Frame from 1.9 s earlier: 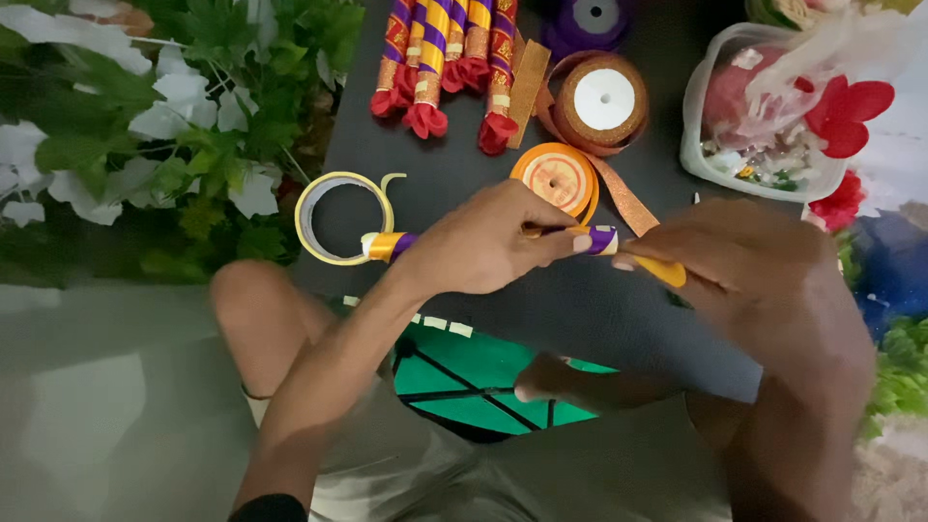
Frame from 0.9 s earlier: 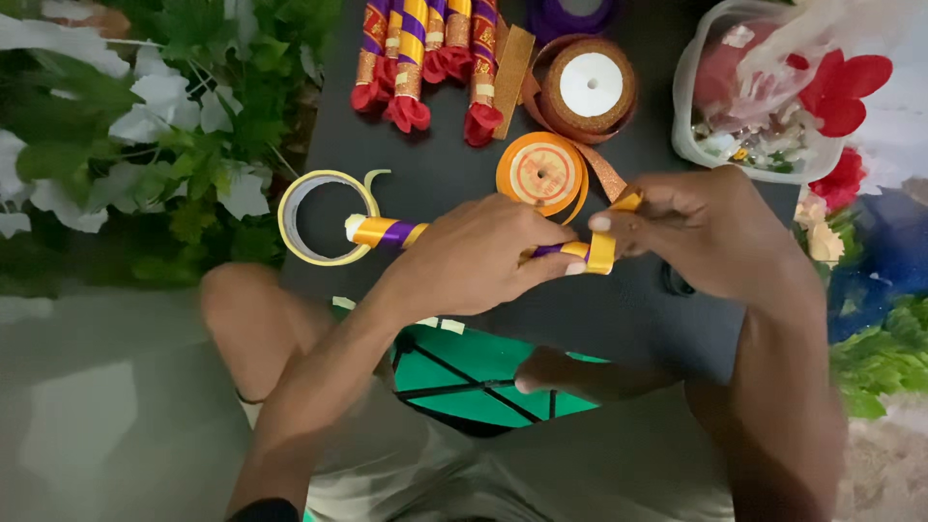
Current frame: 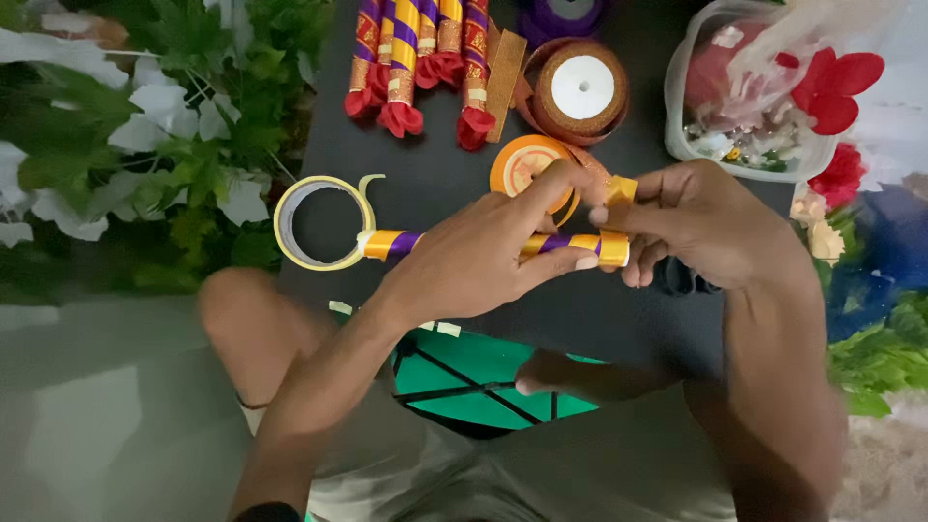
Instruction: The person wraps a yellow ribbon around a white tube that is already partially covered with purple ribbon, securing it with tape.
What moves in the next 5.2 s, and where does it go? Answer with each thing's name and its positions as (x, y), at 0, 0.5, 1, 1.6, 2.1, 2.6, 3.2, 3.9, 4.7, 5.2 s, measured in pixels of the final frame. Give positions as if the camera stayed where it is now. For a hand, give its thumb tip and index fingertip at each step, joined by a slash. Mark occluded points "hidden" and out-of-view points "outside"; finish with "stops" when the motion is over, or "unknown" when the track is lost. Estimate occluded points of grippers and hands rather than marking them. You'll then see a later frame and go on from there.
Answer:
tube wrapped in purple and yellow ribbon: (494, 246) (501, 245) (492, 222) (496, 225) (497, 225) (496, 228) (488, 230) (479, 234) (476, 234) (467, 240)
left hand: (593, 256)/(598, 225) (581, 235)/(613, 213) (538, 159)/(572, 156) (543, 155)/(573, 162) (560, 173)/(578, 145) (575, 197)/(573, 148) (563, 189)/(573, 157) (563, 194)/(580, 182) (577, 225)/(594, 212) (569, 231)/(571, 253)
right hand: (592, 215)/(593, 238) (606, 171)/(588, 168) (605, 168)/(602, 178) (607, 169)/(608, 194) (606, 166)/(605, 195) (611, 175)/(594, 184) (608, 197)/(589, 188) (594, 202)/(608, 190) (597, 225)/(617, 204) (589, 230)/(602, 209)

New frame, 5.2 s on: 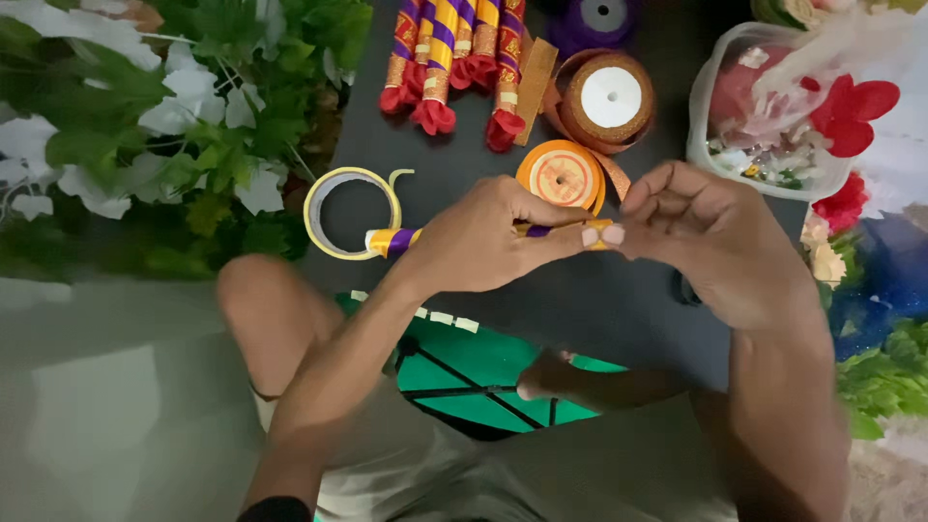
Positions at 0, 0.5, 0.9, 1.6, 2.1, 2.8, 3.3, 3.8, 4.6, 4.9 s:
tube wrapped in purple and yellow ribbon: (493, 238) (402, 187) (386, 193) (399, 194) (418, 216) (438, 221) (440, 224) (442, 222) (449, 219) (453, 230)
small piece of pale tape: (467, 323) (467, 323) (467, 323) (461, 332) (570, 227) (556, 228) (558, 225) (554, 216) (565, 211) (564, 225)
left hand: (598, 232)/(596, 255) (497, 157)/(513, 139) (473, 154)/(500, 142) (493, 181)/(511, 157) (524, 215)/(537, 214) (542, 227)/(498, 253) (549, 230)/(492, 252) (548, 223)/(522, 248) (552, 218)/(538, 242) (552, 241)/(537, 256)
right hand: (612, 234)/(625, 215) (524, 336)/(523, 344) (480, 339)/(471, 341) (475, 342)/(477, 343) (584, 234)/(582, 225) (571, 235)/(567, 224) (565, 240)/(568, 222) (568, 230)/(564, 220) (569, 235)/(564, 206) (573, 248)/(568, 217)

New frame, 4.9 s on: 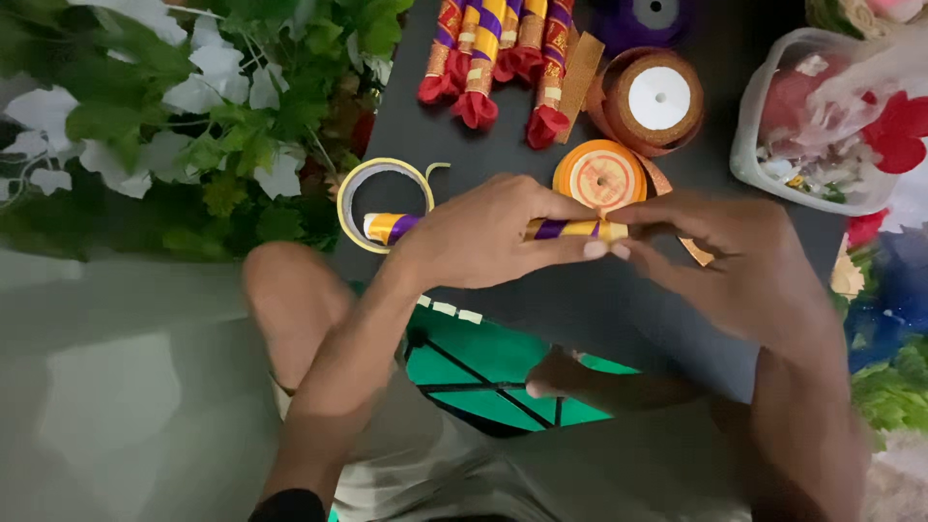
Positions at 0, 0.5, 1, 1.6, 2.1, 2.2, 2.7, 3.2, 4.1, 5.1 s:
tube wrapped in purple and yellow ribbon: (496, 229) (474, 196) (419, 167) (460, 189) (480, 186) (489, 191) (523, 232) (544, 236) (533, 246) (531, 252)
cut strip of copper glitter ribbon: (580, 83) (580, 83) (580, 83) (598, 66) (611, 68) (619, 104) (675, 248) (673, 260) (655, 261) (652, 257)
small piece of pale tape: (615, 231) (554, 117) hidden hidden hidden hidden hidden hidden hidden hidden
left hand: (607, 247)/(582, 260) (538, 150)/(543, 183) (417, 64)/(498, 92) (477, 84)/(542, 114) (508, 89)/(555, 129) (524, 102)/(571, 132) (616, 177)/(617, 207) (651, 218)/(658, 206) (651, 242)/(637, 242) (649, 276)/(578, 262)
right hand: (620, 254)/(616, 222) (589, 265)/(590, 255) (620, 101)/(620, 110) (610, 51)/(615, 42) (666, 60)/(677, 61) (675, 90)/(694, 96) (704, 202)/(695, 195) (679, 229)/(707, 174) (667, 241)/(691, 179) (662, 255)/(655, 215)

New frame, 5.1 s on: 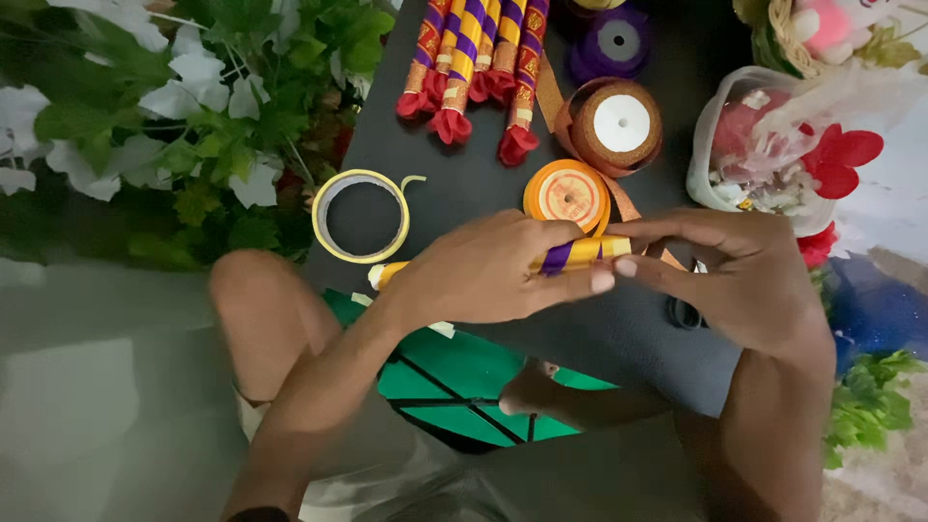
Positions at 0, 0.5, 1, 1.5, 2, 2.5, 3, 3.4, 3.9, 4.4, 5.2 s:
tube wrapped in purple and yellow ribbon: (500, 262) (487, 255) (413, 207) (401, 197) (407, 203) (414, 215) (448, 244) (454, 250) stops
cut strip of copper glitter ribbon: (612, 267) (599, 266) (513, 206) (498, 190) (501, 197) (514, 213) (567, 249) hidden hidden hidden hidden
small piece of pale tape: (442, 329) (442, 329) (442, 329) (442, 329) (441, 325) (488, 335) (580, 250) (573, 254) (570, 253) (571, 239) (572, 241)
left hand: (610, 285)/(545, 272) (594, 264)/(542, 268) (515, 188)/(460, 205) (496, 177)/(443, 192) (509, 184)/(443, 196) (521, 202)/(465, 221) (560, 246)/(512, 261) (565, 255)/(512, 266) (569, 259)/(518, 268) (567, 254)/(519, 262) (566, 249)/(526, 255)
right hand: (623, 267)/(617, 230) (613, 263)/(606, 229) (553, 299)/(558, 299) (453, 349)/(451, 337) (456, 334)/(447, 338) (503, 339)/(509, 340) (593, 256)/(584, 228) (589, 263)/(584, 247) (586, 263)/(585, 247) (581, 265)/(585, 233) (580, 262)/(573, 229)

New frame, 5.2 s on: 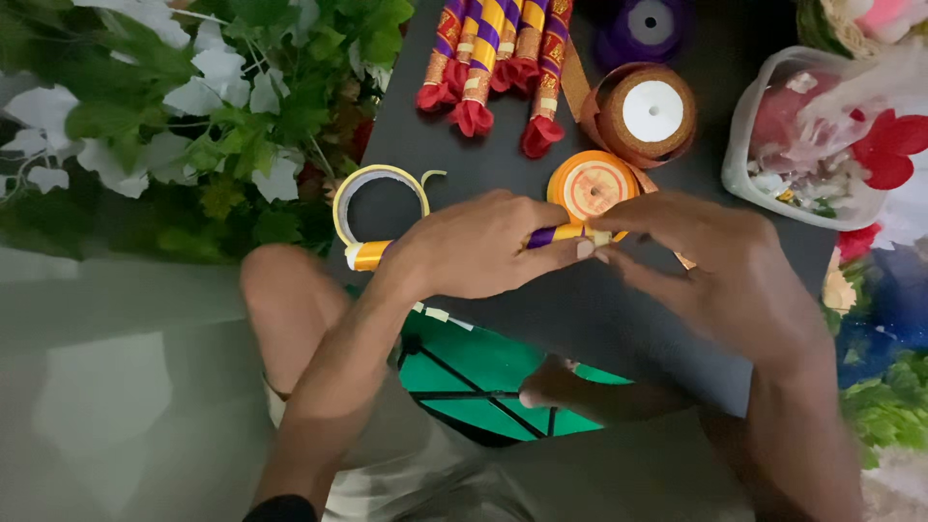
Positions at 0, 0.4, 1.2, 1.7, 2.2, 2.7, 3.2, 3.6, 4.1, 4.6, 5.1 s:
tube wrapped in purple and yellow ribbon: (478, 245) (524, 236) (548, 239) (556, 249) (554, 247) (563, 267) (559, 276) (570, 260) (561, 248) (558, 251) (564, 263)
cut strip of copper glitter ribbon: hidden (625, 214) (648, 209) (642, 212) (636, 196) (635, 211) (632, 215) (640, 198) (645, 199) (639, 182) (642, 196)
small piece of pale tape: (599, 238) (625, 188) (634, 169) (638, 177) hidden hidden hidden hidden hidden hidden hidden
left hand: (592, 245)/(549, 251) (611, 203)/(575, 239) (626, 185)/(613, 222) (629, 191)/(614, 232) (621, 161)/(593, 236) (620, 181)/(587, 263) (613, 184)/(583, 265) (626, 168)/(610, 250) (629, 188)/(591, 238) (618, 165)/(606, 234) (625, 177)/(608, 250)
right hand: (606, 259)/(599, 224) (618, 232)/(619, 195) (648, 194)/(639, 204) (650, 186)/(641, 178) (648, 196)/(649, 202) (653, 214)/(656, 228) (646, 227)/(633, 195) (650, 197)/(642, 191) (647, 187)/(638, 194) (651, 194)/(648, 219) (654, 203)/(653, 227)

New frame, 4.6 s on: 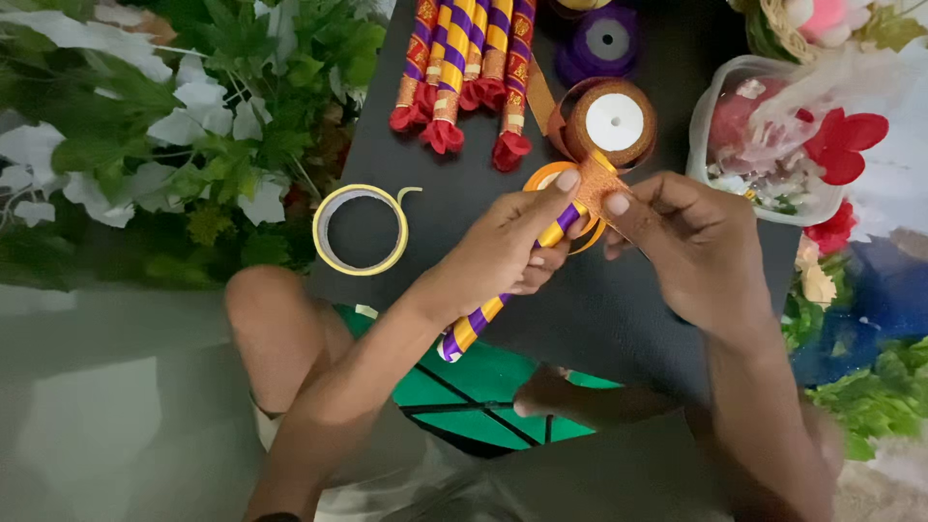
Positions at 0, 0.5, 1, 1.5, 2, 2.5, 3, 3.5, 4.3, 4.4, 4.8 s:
tube wrapped in purple and yellow ribbon: (526, 258) (531, 270) (528, 275) (534, 259) (525, 249) (527, 257) (534, 272) (538, 282) (538, 273) (538, 275) (532, 277)
cut strip of copper glitter ribbon: (599, 188) (602, 202) (599, 208) (603, 199) (602, 184) (597, 186) (600, 197) (604, 209) (608, 197) (607, 199) (601, 203)
left hand: (575, 174)/(572, 239) (581, 185)/(572, 254) (572, 194)/(563, 261) (579, 179)/(590, 236) (577, 178)/(567, 220) (573, 174)/(565, 233) (574, 188)/(578, 248) (575, 191)/(590, 265) (585, 195)/(588, 251) (585, 191)/(581, 256) (583, 210)/(577, 258)
right hand: (612, 200)/(612, 223) (615, 208)/(617, 231) (609, 216)/(598, 213) (605, 201)/(601, 209) (606, 202)/(608, 213) (614, 195)/(610, 214) (614, 206)/(616, 214) (612, 215)/(597, 212) (605, 199)/(605, 209) (604, 201)/(601, 197) (601, 205)/(604, 218)

